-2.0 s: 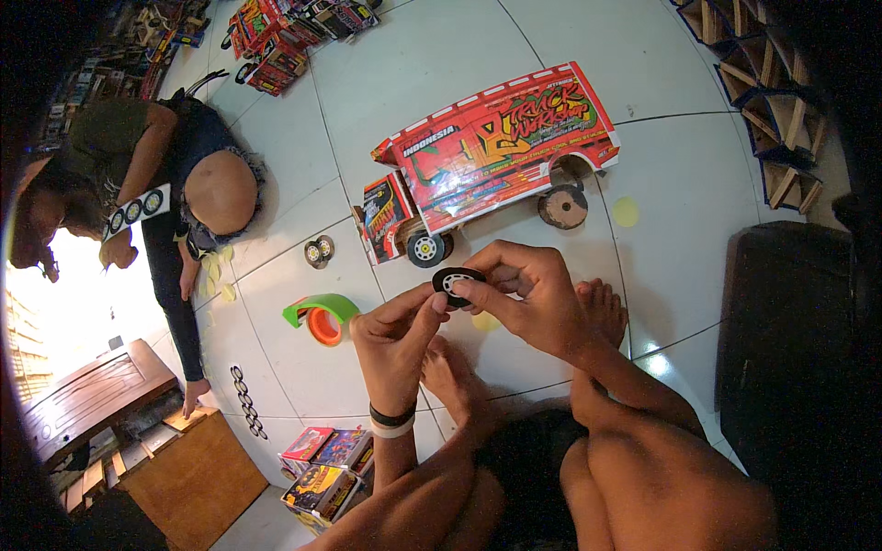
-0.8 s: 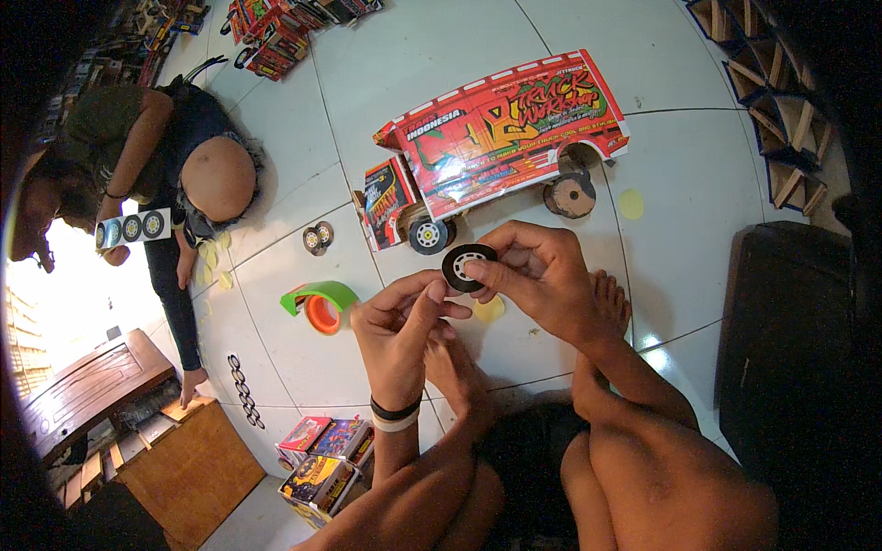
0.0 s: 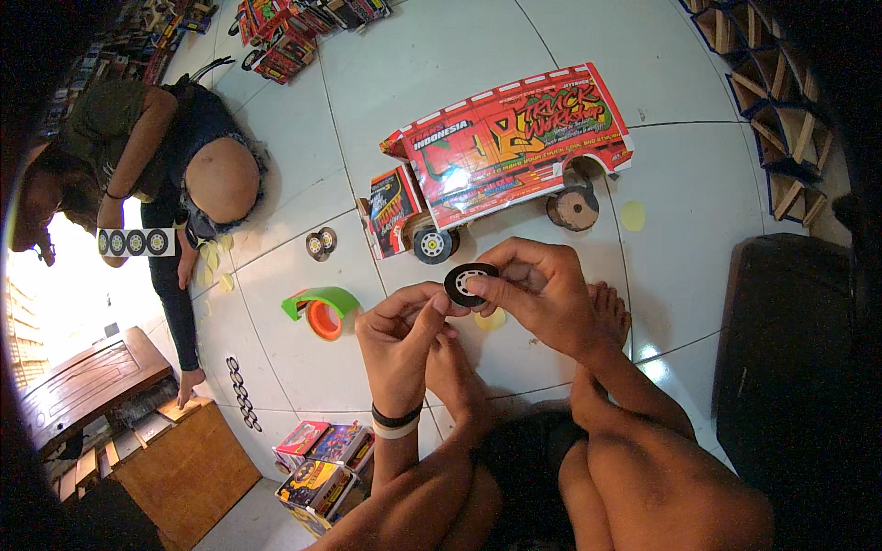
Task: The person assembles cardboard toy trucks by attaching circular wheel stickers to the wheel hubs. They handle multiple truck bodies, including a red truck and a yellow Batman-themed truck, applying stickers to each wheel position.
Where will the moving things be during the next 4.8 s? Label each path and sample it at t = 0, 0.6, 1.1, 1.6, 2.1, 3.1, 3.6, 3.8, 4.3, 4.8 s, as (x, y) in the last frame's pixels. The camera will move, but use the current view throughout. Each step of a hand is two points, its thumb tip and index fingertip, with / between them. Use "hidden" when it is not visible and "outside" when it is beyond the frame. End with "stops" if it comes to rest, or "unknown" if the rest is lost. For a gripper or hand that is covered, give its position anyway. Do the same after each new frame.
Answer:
round black wheel sticker: (471, 284) (517, 310) (597, 213) (581, 204) stops
round yellow backing paper: hidden (505, 319) (488, 312) stops
left hand: (438, 297)/(447, 288) (489, 317)/(494, 320) (574, 222)/(562, 201) (576, 219)/(566, 204) (578, 213)/(568, 202) (575, 220)/(566, 191) (563, 221)/(566, 203) (555, 215)/(566, 201) (570, 219)/(569, 201) (530, 173)/(525, 166)
right hand: (473, 285)/(472, 274) (535, 324)/(531, 313) (614, 205)/(627, 193) (598, 199)/(611, 199) (594, 200)/(608, 201) (564, 190)/(578, 200) (579, 226)/(585, 207) (564, 219)/(582, 207) (590, 242)/(588, 202) (664, 166)/(647, 168)

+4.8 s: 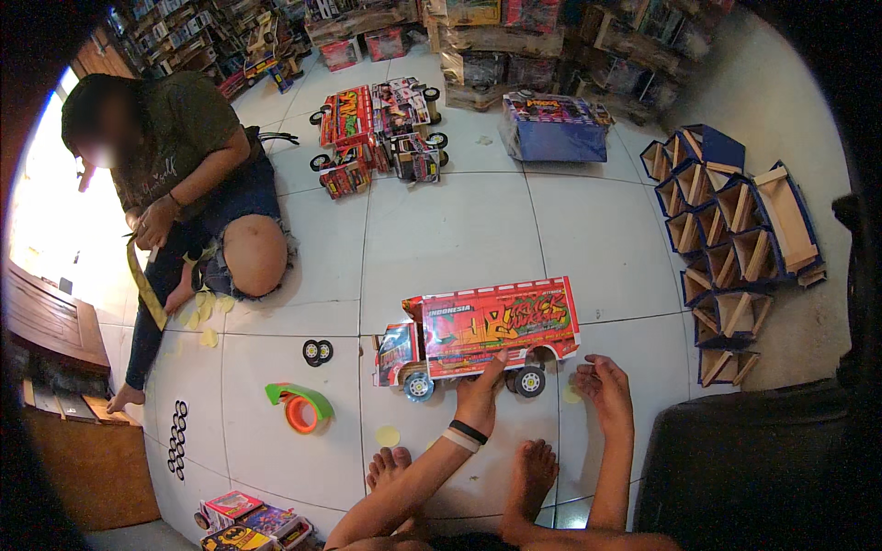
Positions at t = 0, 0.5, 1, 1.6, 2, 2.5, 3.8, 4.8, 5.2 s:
red cardboard toy truck: (485, 333) (419, 152) (373, 65) (377, 76) (367, 79) stops
yellow Batman toy truck: (241, 543) (241, 543) (241, 543) (241, 543) (241, 543) outside (505, 316) (496, 307) (496, 307)
round black wheel sticker: (531, 382) (467, 208) (381, 69) (385, 74) (402, 68) stops
left hand: (499, 354)/(495, 347) (418, 173)/(423, 163) (364, 53)/(381, 64) (349, 76)/(359, 89) (280, 433)/(290, 425) outside (472, 352)/(531, 273) (301, 354)/(283, 332) (318, 357)/(307, 339)
right hand: (600, 358)/(587, 359) (545, 300)/(545, 299) (489, 284)/(501, 261) (488, 284)/(500, 260) (499, 273)/(507, 249) (504, 274)/(509, 255) (562, 396)/(578, 377) stops

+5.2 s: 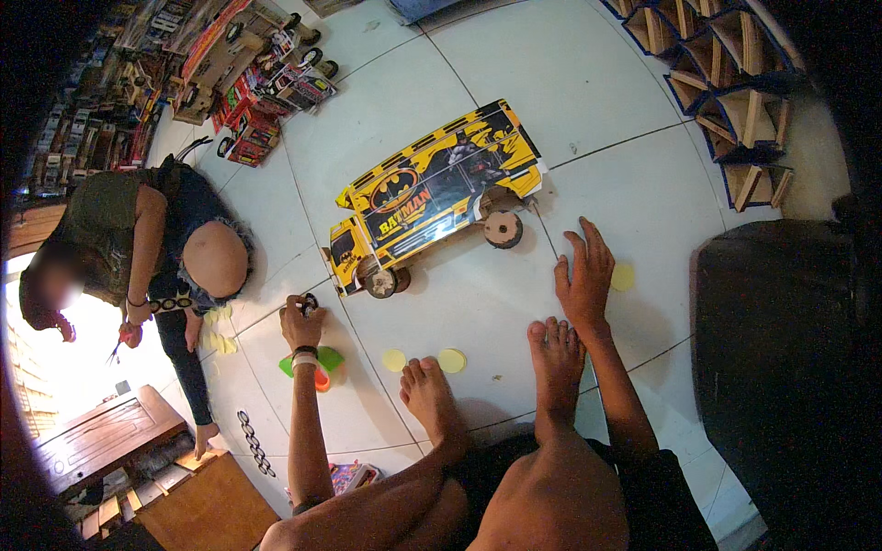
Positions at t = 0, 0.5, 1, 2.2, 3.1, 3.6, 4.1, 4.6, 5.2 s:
round black wheel sticker: (306, 306) (311, 307) (346, 308) (446, 339) (448, 347) (442, 329) (466, 319) (476, 320) (478, 320)
left hand: (320, 311)/(303, 300) (319, 313)/(303, 301) (350, 325)/(341, 297) (452, 331)/(452, 323) (452, 343)/(455, 334) (433, 322)/(440, 311) (448, 328)/(454, 316) (454, 323)/(456, 312) (456, 328)/(456, 315)
right hand: (566, 260)/(571, 233) (566, 257)/(571, 233) (482, 302)/(480, 286) (467, 339)/(462, 331) (469, 342)/(460, 337) (457, 335)/(445, 321) (468, 316)/(463, 303) (472, 318)/(466, 306) (476, 318)/(468, 306)

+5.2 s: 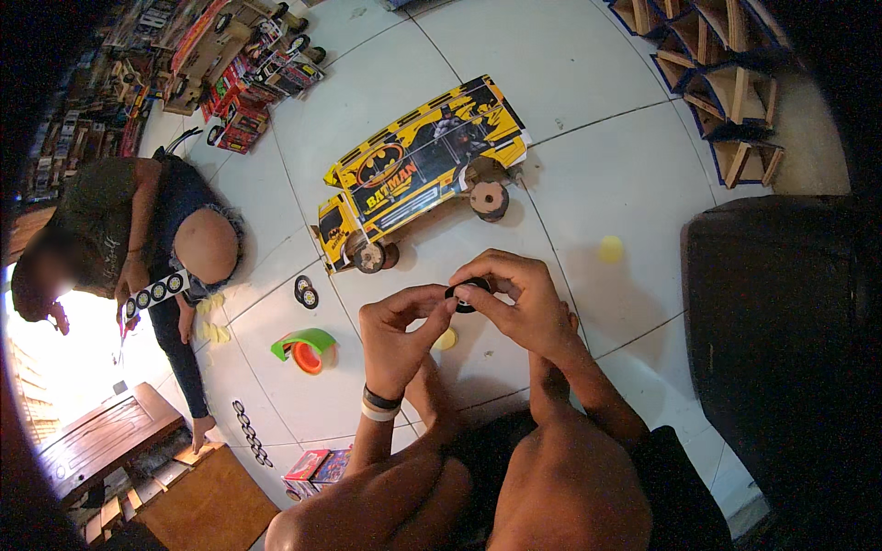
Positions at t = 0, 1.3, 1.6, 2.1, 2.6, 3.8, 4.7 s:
round black wheel sticker: (467, 295) (466, 303) (464, 305) (462, 306) (461, 308) (463, 312) (504, 195)
round yellow backing paper: hidden hidden hidden hidden hidden (453, 315) (445, 293)
left hand: (445, 303)/(445, 291) (434, 311)/(446, 307) (444, 313)/(446, 305) (435, 312)/(443, 310) (439, 311)/(444, 307) (438, 318)/(448, 316) (492, 224)/(485, 202)
right hand: (464, 292)/(456, 280) (462, 299)/(457, 286) (460, 303)/(452, 291) (459, 304)/(451, 291) (457, 304)/(449, 291) (458, 313)/(448, 300) (519, 193)/(522, 182)

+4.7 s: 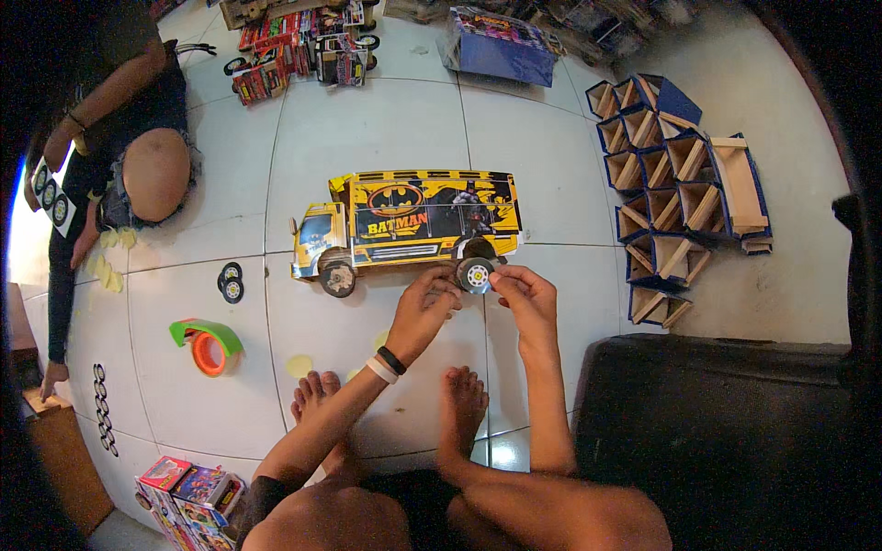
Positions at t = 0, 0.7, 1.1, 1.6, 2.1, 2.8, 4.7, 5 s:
left hand: (455, 296)/(451, 274) (473, 284)/(460, 270) (473, 275)/(461, 271) (473, 276)/(464, 271) (468, 287)/(463, 271) (466, 297)/(467, 264) (259, 307)/(257, 301) (232, 302)/(218, 285)
right hand: (492, 279)/(495, 270) (489, 276)/(507, 279) (490, 277)/(507, 281) (494, 276)/(513, 274) (475, 264)/(484, 268) (481, 268)/(480, 263) (460, 297)/(471, 274) (467, 293)/(478, 268)

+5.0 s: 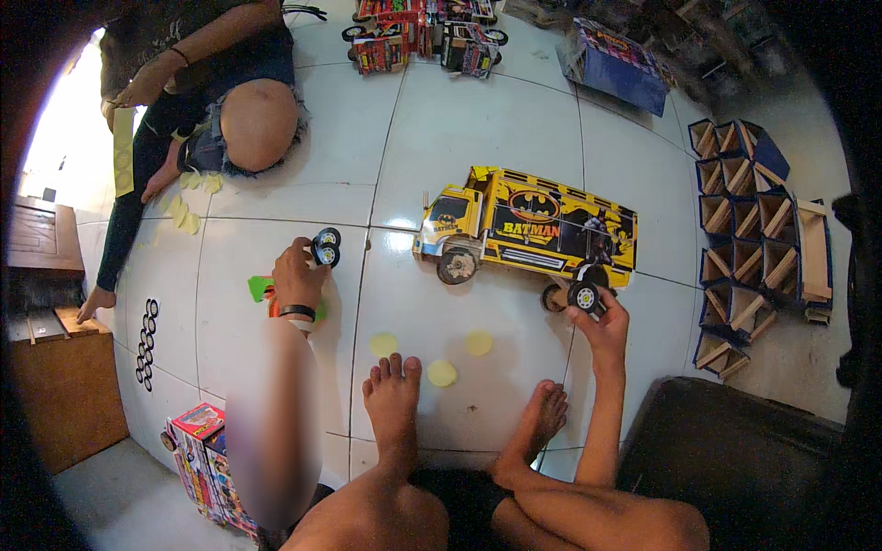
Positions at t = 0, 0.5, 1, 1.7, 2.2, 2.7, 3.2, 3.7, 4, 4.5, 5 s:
round black wheel sticker: (325, 253) (318, 251) (336, 265) (455, 341) (457, 346) (459, 347) (464, 349) stops
left hand: (323, 267)/(310, 247) (318, 259)/(301, 248) (320, 269)/(320, 272) (432, 352)/(435, 342) (438, 347)/(442, 343) (444, 349)/(448, 344) stops
right hand: (570, 310)/(582, 287) (590, 306)/(608, 281) (568, 336)/(572, 333) (447, 344)/(451, 335) (452, 346)/(457, 339) (459, 347)/(466, 342) (461, 348)/(468, 341) stops

